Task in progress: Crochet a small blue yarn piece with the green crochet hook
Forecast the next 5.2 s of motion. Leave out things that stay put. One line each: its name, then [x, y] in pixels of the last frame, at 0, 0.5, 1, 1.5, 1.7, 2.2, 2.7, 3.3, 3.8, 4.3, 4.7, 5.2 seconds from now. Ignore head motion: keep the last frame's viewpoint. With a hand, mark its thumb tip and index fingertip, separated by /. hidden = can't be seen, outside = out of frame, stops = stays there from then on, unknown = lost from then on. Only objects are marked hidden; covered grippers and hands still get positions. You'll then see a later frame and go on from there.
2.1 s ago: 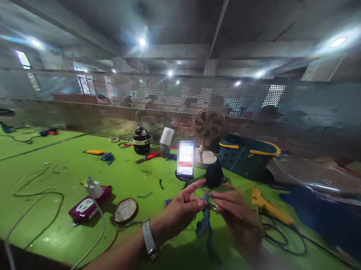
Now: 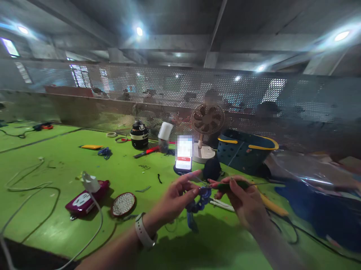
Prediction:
green crochet hook: [230, 186] [231, 186] [211, 199] [208, 198] [211, 199] [211, 201] [213, 202] [227, 187] [226, 193] [227, 194] [226, 193] [209, 194]
left hand: [202, 190]/[202, 172] [200, 188]/[198, 171] [198, 186]/[192, 167] [201, 190]/[194, 170] [200, 193]/[196, 172] [199, 194]/[198, 172] [196, 190]/[192, 168] [195, 194]/[196, 167] [202, 191]/[197, 170] [204, 190]/[197, 170] [203, 193]/[199, 173] [202, 191]/[195, 172]
right hand: [230, 182]/[226, 183] [226, 183]/[221, 184] [202, 205]/[196, 204] [207, 204]/[200, 203] [209, 205]/[202, 203] [209, 206]/[202, 206] [209, 205]/[201, 204] [221, 183]/[220, 185] [217, 193]/[211, 188] [216, 191]/[211, 187] [217, 191]/[212, 191] [208, 200]/[201, 196]

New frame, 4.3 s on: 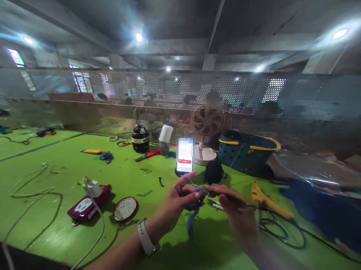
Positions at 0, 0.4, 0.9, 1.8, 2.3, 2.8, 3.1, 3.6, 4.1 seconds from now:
small blue crochet piece: [197, 202] [197, 207] [199, 208] [198, 204] [198, 204] [196, 207] [195, 207] [194, 211] [193, 213]
green crochet hook: [228, 197] [227, 196] [211, 197] [222, 196] [223, 203] [224, 192] [224, 191] [226, 193] [226, 195]
left hand: [205, 193]/[198, 172] [204, 196]/[200, 176] [203, 194]/[196, 174] [202, 192]/[188, 166] [202, 194]/[187, 166] [200, 195]/[189, 168] [199, 195]/[191, 171] [196, 201]/[198, 174] [193, 205]/[202, 179]
right hand: [218, 194]/[212, 190] [218, 194]/[213, 194] [210, 203]/[203, 199] [216, 196]/[214, 193] [216, 203]/[215, 199] [225, 188]/[225, 187] [226, 186]/[225, 187] [228, 188]/[226, 189] [228, 190]/[225, 191]

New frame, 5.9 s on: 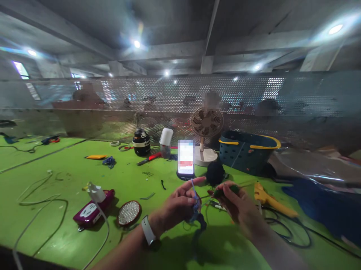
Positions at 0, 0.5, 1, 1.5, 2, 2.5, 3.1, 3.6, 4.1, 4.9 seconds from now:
small blue crochet piece: [196, 211] [195, 211] [194, 210] [195, 207] [195, 208] [200, 208] [202, 206] [206, 214] [202, 213] [202, 219]
green crochet hook: [225, 192] [224, 192] [221, 191] [219, 190] [221, 197] [220, 201] [222, 207] [219, 203] [212, 200] [207, 203]
left hand: [195, 203]/[203, 179] [196, 200]/[203, 179] [199, 198]/[201, 177] [203, 200]/[199, 175] [202, 195]/[192, 170] [205, 199]/[184, 168] [204, 198]/[190, 170] [206, 203]/[195, 170] [204, 204]/[200, 173] [204, 209]/[197, 173]
right hand: [224, 188]/[222, 189] [223, 187]/[222, 188] [220, 185]/[219, 187] [221, 185]/[218, 186] [213, 195]/[213, 191] [206, 198]/[205, 193] [209, 199]/[204, 193] [212, 207]/[209, 194] [215, 212]/[204, 199] [210, 216]/[201, 201]

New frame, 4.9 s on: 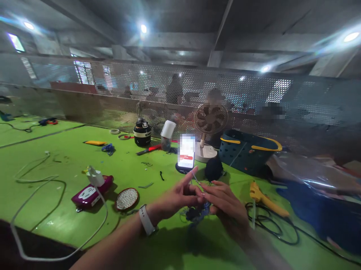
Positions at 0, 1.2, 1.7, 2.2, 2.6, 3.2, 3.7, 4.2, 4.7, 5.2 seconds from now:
small blue crochet piece: [200, 210] [193, 206] [193, 205] [195, 199] [194, 200] [199, 210] [190, 202] [198, 204] stops
green crochet hook: [208, 196] [229, 195] [230, 200] [218, 199] [210, 199] [209, 198] [227, 199] [225, 192] [230, 197] [229, 196]
left hand: [204, 201]/[198, 167] [193, 203]/[204, 174] [193, 204]/[203, 175] [200, 195]/[202, 169] [202, 191]/[197, 166] [202, 201]/[204, 174] [196, 193]/[200, 172] [204, 197]/[204, 170] [207, 195]/[202, 169] [208, 194]/[204, 174]
right hand: [209, 208]/[202, 193] [224, 189]/[211, 196] [225, 195]/[211, 199] unknown

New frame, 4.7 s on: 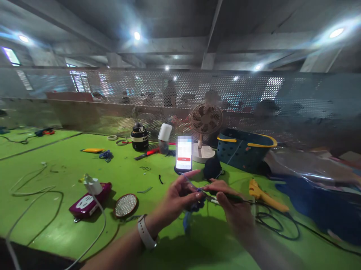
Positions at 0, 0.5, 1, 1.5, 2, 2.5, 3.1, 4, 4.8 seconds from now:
small blue crochet piece: [196, 204] [198, 203] [197, 203] [197, 203] [191, 198] [191, 199] [191, 198] [198, 202] [199, 204]
green crochet hook: [226, 196] [226, 195] [220, 201] [214, 197] [223, 195] [228, 194] [231, 193] [216, 198] [214, 201]
left hand: [204, 196]/[199, 170] [205, 194]/[201, 175] [204, 191]/[197, 171] [201, 194]/[198, 175] [198, 189]/[193, 168] [198, 188]/[197, 172] [199, 189]/[197, 172] [203, 194]/[192, 168] [202, 195]/[198, 173]
right hand: [215, 194]/[206, 190] [215, 193]/[208, 190] [207, 194]/[203, 192] [209, 198]/[203, 193] [213, 193]/[211, 193] [217, 191]/[216, 193] [219, 191]/[218, 193] [209, 196]/[205, 193] [208, 199]/[202, 196]

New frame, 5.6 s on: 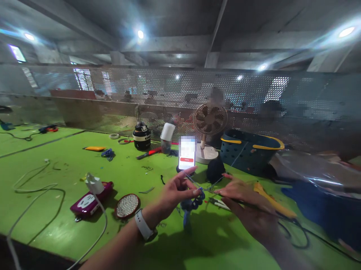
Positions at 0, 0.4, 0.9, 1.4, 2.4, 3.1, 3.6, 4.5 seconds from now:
green crochet hook: [232, 202] [238, 200] [232, 202] [235, 199] [241, 195] [241, 195] [240, 196] [219, 202]
left hand: [202, 192]/[198, 168] [204, 194]/[198, 168] [204, 193]/[194, 165] [203, 192]/[194, 165] [202, 193]/[198, 168] [203, 193]/[198, 168] [203, 193]/[196, 165] [205, 195]/[179, 162]

